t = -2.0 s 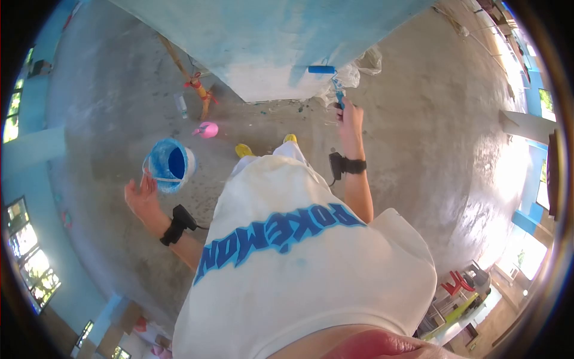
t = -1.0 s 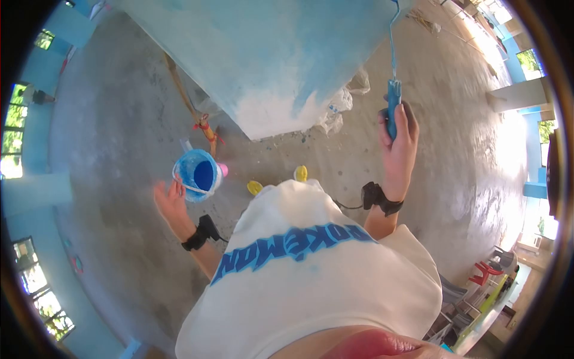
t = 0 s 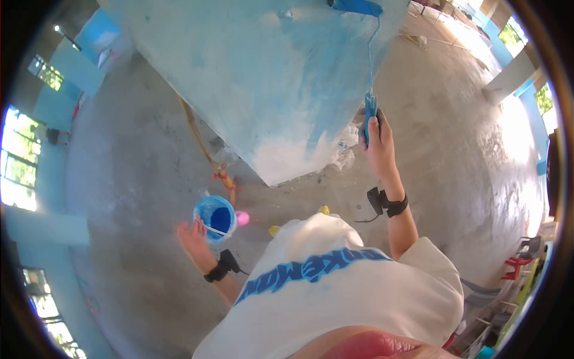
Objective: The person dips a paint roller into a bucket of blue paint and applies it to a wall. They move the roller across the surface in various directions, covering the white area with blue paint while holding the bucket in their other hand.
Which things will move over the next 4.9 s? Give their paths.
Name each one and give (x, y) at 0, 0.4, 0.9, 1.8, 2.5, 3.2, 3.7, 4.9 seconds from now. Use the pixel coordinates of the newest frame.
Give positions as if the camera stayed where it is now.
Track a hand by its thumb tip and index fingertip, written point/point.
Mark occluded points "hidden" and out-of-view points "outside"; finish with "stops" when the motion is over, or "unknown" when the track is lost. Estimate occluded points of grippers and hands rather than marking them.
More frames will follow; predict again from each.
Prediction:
blue paint roller: (370, 63) (337, 113) (336, 71) (316, 84) (323, 123) (317, 115) (314, 77) (286, 80)
right hand: (375, 117)/(363, 115) (343, 159)/(346, 150) (357, 138)/(361, 129) (333, 134)/(336, 128) (332, 159)/(335, 165) (322, 153)/(323, 155) (316, 132)/(317, 141) (300, 134)/(308, 131)

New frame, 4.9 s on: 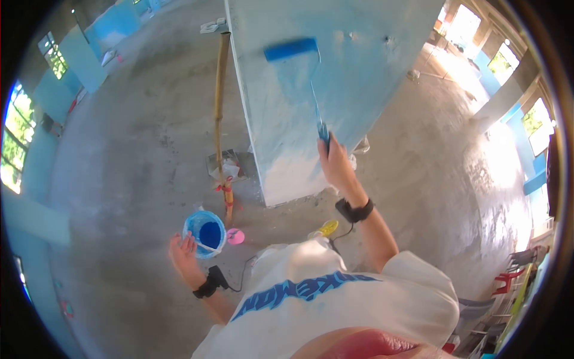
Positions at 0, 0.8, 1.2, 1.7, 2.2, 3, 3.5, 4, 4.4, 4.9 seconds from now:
blue paint roller: (312, 86) (295, 134) (273, 86) (281, 154) (282, 111) (282, 139) (287, 160) (270, 153) (293, 167) (320, 117)
bucket of blue paint: (205, 233) (208, 247) (210, 234) (219, 239) (215, 232) (215, 235) (212, 236) (212, 237) (214, 234) (217, 235)
left hand: (176, 237)/(180, 234) (178, 250)/(183, 245) (182, 242)/(185, 238) (189, 238)/(191, 236) (184, 240)/(184, 234) (187, 239)/(189, 239) (185, 239)/(186, 239) (184, 240)/(187, 241) (185, 240)/(187, 242) (188, 236)/(188, 238)
right hand: (322, 142)/(327, 140) (300, 172)/(303, 174) (287, 136)/(290, 145) (290, 188)/(292, 192) (299, 155)/(300, 162) (295, 179)/(297, 184) (298, 190)/(300, 192) (288, 186)/(294, 189) (307, 195)/(311, 198) (332, 165)/(334, 173)

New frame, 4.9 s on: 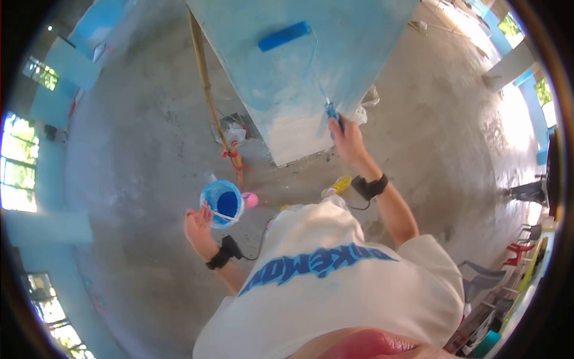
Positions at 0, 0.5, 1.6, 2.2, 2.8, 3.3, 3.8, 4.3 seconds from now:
blue paint roller: (313, 68) (318, 111) (330, 91) (326, 111) (336, 88) (340, 104) (281, 170) (276, 193)
bucket of blue paint: (222, 204) (218, 203) (221, 201) (221, 200) (223, 197) (227, 193) (237, 188) (250, 189)
left hand: (193, 210)/(193, 211) (195, 212)/(193, 212) (192, 205)/(193, 208) (191, 208)/(194, 209) (193, 205)/(194, 207) (197, 196)/(199, 198) (210, 189)/(210, 194) (223, 183)/(222, 191)
right hand: (332, 119)/(336, 128) (328, 148)/(330, 158) (335, 132)/(334, 146) (335, 145)/(335, 156) (339, 129)/(338, 143) (358, 147)/(358, 162) (328, 192)/(341, 202) (302, 201)/(320, 209)

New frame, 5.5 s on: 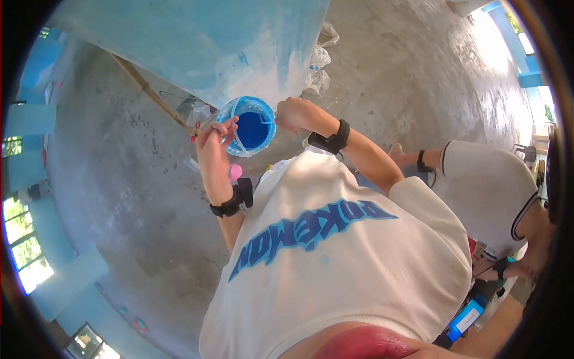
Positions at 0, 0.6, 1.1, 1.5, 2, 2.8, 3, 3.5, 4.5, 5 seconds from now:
blue paint roller: (265, 121) (263, 123) (259, 124) (268, 119) (266, 107) (267, 107) (268, 106) (273, 103) (269, 112) (275, 114)
bucket of blue paint: (248, 126) (248, 125) (237, 126) (236, 130) (237, 131) (234, 127) (235, 126) (239, 123) (234, 127) (235, 127)
left hand: (220, 126)/(223, 132) (220, 123)/(224, 131) (218, 127)/(223, 132) (217, 132)/(222, 137) (217, 137)/(220, 139) (210, 133)/(215, 138) (212, 132)/(215, 137) stops
right hand: (282, 122)/(296, 126) (276, 123)/(294, 129) (275, 122)/(294, 127) (295, 113)/(310, 110) (308, 105)/(311, 101) (308, 107)/(312, 103) (309, 108)/(313, 104) (312, 107)/(317, 103) (310, 111)/(314, 111) (316, 104)/(324, 114)

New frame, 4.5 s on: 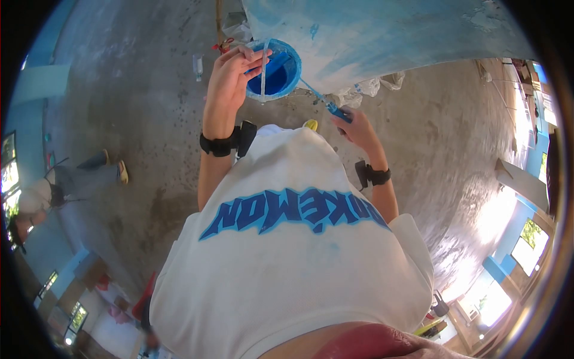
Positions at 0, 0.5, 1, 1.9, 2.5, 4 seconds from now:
blue paint roller: (305, 84) (308, 91) (306, 86) (312, 85) (307, 86) (322, 88)
bucket of blue paint: (271, 70) (274, 72) (280, 70) (282, 67) (287, 66) (297, 75)
left hand: (253, 52)/(254, 58) (253, 55)/(252, 61) (260, 55)/(259, 60) (263, 49)/(263, 58) (267, 52)/(266, 57) (272, 54)/(271, 57)
right hand: (336, 118)/(337, 121) (346, 119)/(343, 132) (332, 127)/(342, 136) (334, 125)/(338, 130) (331, 128)/(339, 136) (344, 140)/(350, 149)

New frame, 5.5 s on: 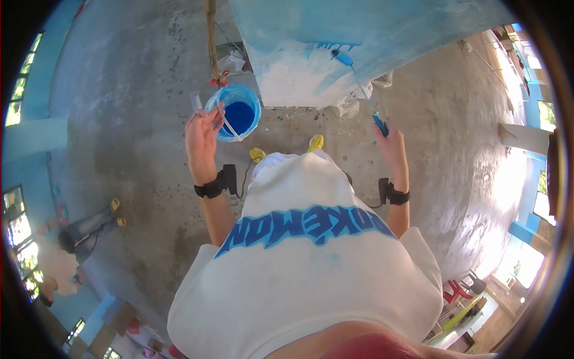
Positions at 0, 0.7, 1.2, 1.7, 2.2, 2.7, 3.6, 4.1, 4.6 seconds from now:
blue paint roller: (359, 83) (373, 67) (384, 51) (322, 62) (367, 53) (339, 78) (402, 63) (372, 69) (332, 76)
bucket of blue paint: (234, 113) (228, 112) (233, 115) (232, 118) (231, 117) (230, 113) (229, 113) (231, 113) (223, 118)
left hand: (206, 114)/(207, 116) (203, 115)/(204, 117) (203, 120)/(205, 121) (206, 122)/(205, 124) (205, 120)/(205, 124) (200, 122)/(201, 125) (197, 120)/(199, 122) (200, 120)/(200, 123) (194, 125)/(196, 127)
right hand: (377, 125)/(383, 134) (398, 84)/(405, 96) (409, 72)/(410, 85) (337, 77)/(342, 87) (389, 72)/(392, 83) (353, 88)/(359, 92) (429, 85)/(426, 91) (390, 86)/(392, 97) (340, 83)/(346, 88)

